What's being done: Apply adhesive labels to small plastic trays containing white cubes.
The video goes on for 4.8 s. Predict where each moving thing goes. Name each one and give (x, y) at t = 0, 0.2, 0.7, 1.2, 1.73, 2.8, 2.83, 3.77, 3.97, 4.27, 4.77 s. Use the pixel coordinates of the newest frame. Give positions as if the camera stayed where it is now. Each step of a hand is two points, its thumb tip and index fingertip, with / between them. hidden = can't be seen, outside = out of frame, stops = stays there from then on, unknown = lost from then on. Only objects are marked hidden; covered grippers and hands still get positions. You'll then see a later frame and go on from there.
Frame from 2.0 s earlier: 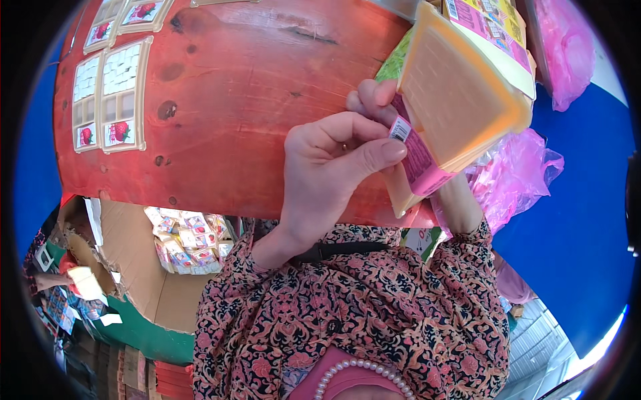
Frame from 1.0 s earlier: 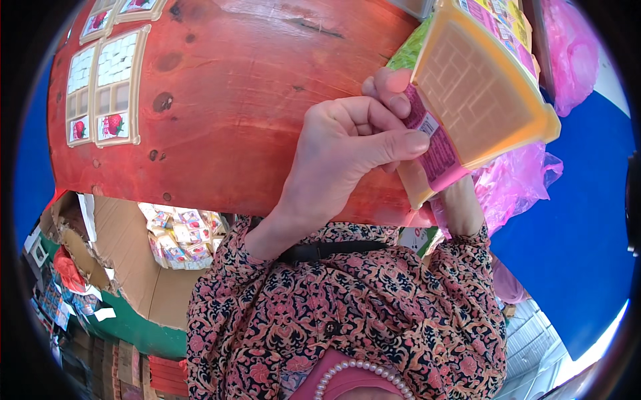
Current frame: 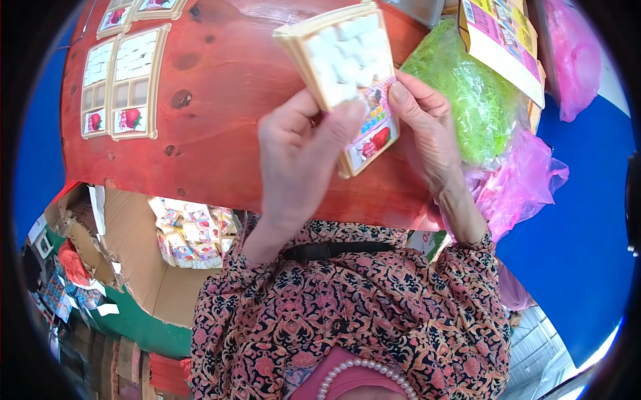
beige tray of white cubes with pink label: (348, 88) (327, 91) (329, 103) (329, 93) (327, 82) (318, 97) (317, 99) (189, 222) (198, 227) (227, 222) (216, 229)
stack of yellow and pink label sheets: (504, 40) (504, 40) (504, 40) (504, 40) (504, 40) (504, 40) (504, 40) (489, 11) (481, 10) (486, 11) (510, 29)
left hand: (361, 105)/(359, 86) (313, 89)/(333, 79) (316, 108)/(333, 91) (313, 89)/(327, 74) (322, 88)/(326, 70) (309, 125)/(308, 92) (307, 127)/(307, 93) (188, 229)/(184, 222) (196, 232)/(192, 228) (224, 232)/(220, 226) (222, 218)/(223, 216)
right hand: (400, 88)/(377, 68) (384, 95)/(367, 78) (370, 114)/(352, 111) (372, 101)/(353, 95) (359, 131)/(348, 90) (355, 111)/(332, 138) (355, 113)/(331, 141) (489, 64)/(492, 46) (481, 62)/(482, 42) (483, 60)/(480, 38) (483, 65)/(480, 50)

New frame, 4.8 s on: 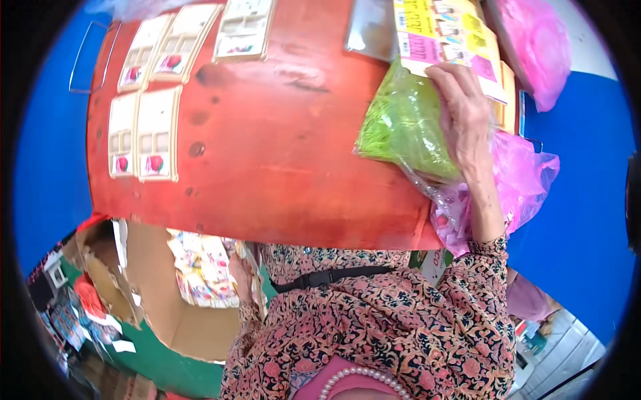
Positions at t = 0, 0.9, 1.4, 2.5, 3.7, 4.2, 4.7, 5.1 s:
beige tray of white cubes with pink label: (231, 271) (211, 283) (255, 166) (289, 148) (415, 117) (413, 115) (409, 116) (419, 112)
stack of yellow and pink label sheets: (448, 40) (434, 39) stops
left hand: (237, 260)/(237, 258) (201, 286)/(200, 284) (245, 186)/(240, 157) (292, 174)/(277, 143) (390, 164)/(386, 141) (397, 159)/(385, 128) (395, 159)/(390, 139) (382, 171)/(376, 160)
right hand: (438, 82)/(430, 69) (422, 96)/(421, 77) (315, 182)/(298, 143) (324, 151)/(307, 143) (397, 115)/(343, 115) (398, 103)/(343, 105) (374, 124)/(335, 118) (399, 100)/(341, 101)

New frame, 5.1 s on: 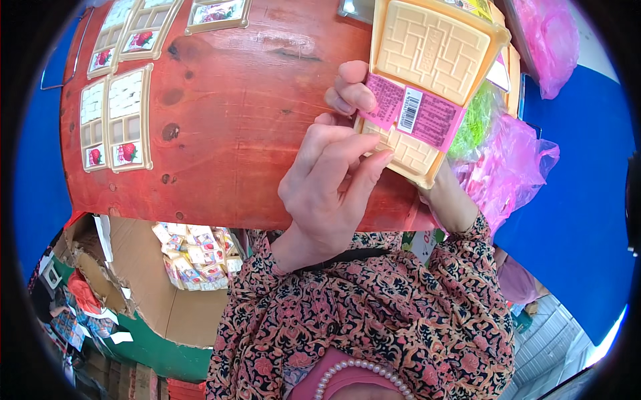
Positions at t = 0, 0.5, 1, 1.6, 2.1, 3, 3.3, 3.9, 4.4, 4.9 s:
beige tray of white cubes with pink label: (423, 88) (401, 88) (402, 86) (415, 86) (393, 88) (400, 88) (399, 89) (396, 88) (405, 88) (409, 86)
left hand: (378, 152)/(373, 141) (374, 150)/(369, 128) (381, 138)/(375, 127) (381, 131)/(378, 134) (359, 124)/(355, 124) (363, 122)/(366, 110) (364, 115)/(361, 117) (369, 106)/(367, 112) (381, 109)/(373, 115) (383, 110)/(375, 122)
right hand: (400, 74)/(332, 73) (385, 81)/(323, 81) (389, 85)/(320, 80) (395, 77)/(335, 67) (385, 71)/(335, 70) (381, 66)/(344, 71) (385, 68)/(346, 73) (383, 72)/(341, 75) (393, 77)/(345, 76) (396, 74)/(347, 72)

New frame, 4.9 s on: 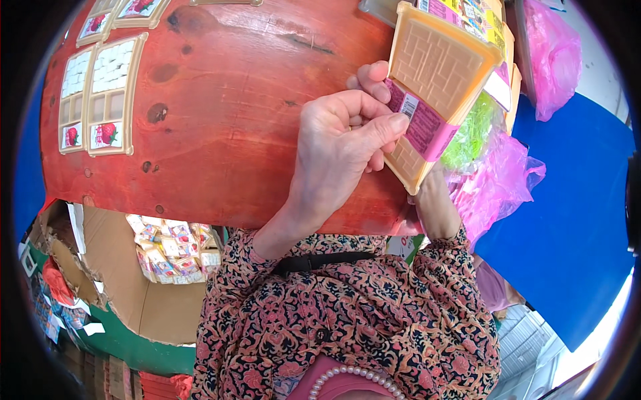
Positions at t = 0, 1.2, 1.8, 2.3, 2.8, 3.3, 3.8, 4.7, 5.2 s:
beige tray of white cubes with pink label: (433, 97) (438, 95) (427, 93) (422, 95) (359, 84) (356, 86) (371, 93) (362, 101) (361, 99)
left hand: (405, 117)/(394, 127) (406, 141)/(398, 109) (405, 121)/(393, 128) (396, 115)/(363, 82) (365, 101)/(346, 81) (339, 96)/(339, 81) (356, 97)/(355, 93) (375, 123)/(350, 88) (382, 130)/(349, 94)
right hand: (420, 82)/(368, 71) (419, 82)/(369, 63) (406, 86)/(353, 69) (407, 77)/(364, 63) (429, 84)/(435, 45) (371, 119)/(391, 87) (387, 126)/(407, 114) (399, 114)/(393, 90) (394, 114)/(390, 87)

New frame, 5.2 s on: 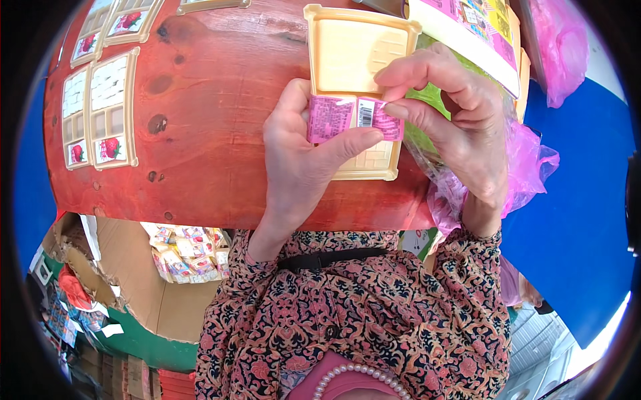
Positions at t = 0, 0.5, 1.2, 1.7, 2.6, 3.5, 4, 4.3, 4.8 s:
beige tray of white cubes with pink label: (359, 95) (356, 94) (330, 89) (325, 90) (315, 86) (234, 80) (251, 71) (247, 74) (258, 73)
stack of yellow and pink label sheets: (471, 24) (471, 24) (471, 24) (471, 24) (471, 24) outside outside outside (496, 2)
left hand: (382, 127)/(347, 90) (377, 124)/(346, 89) (345, 106)/(320, 84) (336, 107)/(313, 85) (312, 100)/(308, 96) (228, 93)/(225, 76) (237, 87)/(235, 71) (188, 106)/(230, 73) (192, 101)/(241, 69)
right hand: (396, 108)/(388, 80) (389, 109)/(388, 89) (353, 92)/(369, 30) (357, 85)/(358, 42) (333, 98)/(343, 43) (388, 8)/outside outside outside (507, 51)/(512, 39)

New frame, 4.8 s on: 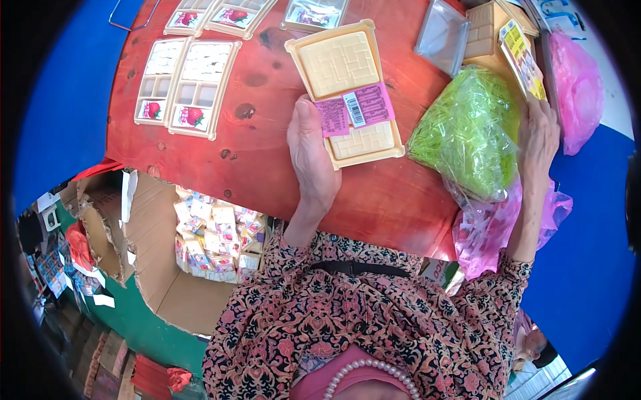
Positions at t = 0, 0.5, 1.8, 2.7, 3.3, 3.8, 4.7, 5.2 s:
beige tray of white cubes with pink label: (347, 94) (391, 108) (412, 108) (407, 114) (406, 111) (406, 108) (398, 103) (393, 99)
stack of yellow and pink label sheets: (522, 60) (525, 84) stops
left hand: (293, 100)/(332, 88) (350, 101)/(374, 107) (387, 147)/(382, 133) (390, 142)/(388, 133) (381, 129)/(372, 125) (385, 130)/(378, 122) (389, 122)/(388, 115) (395, 125)/(397, 118)
right hand: (529, 103)/(534, 92) (466, 106)/(472, 69) (423, 117)/(415, 89) (416, 125)/(410, 96) (412, 122)/(407, 93) (413, 120)/(407, 91) (404, 113)/(404, 92) (401, 109)/(401, 89)

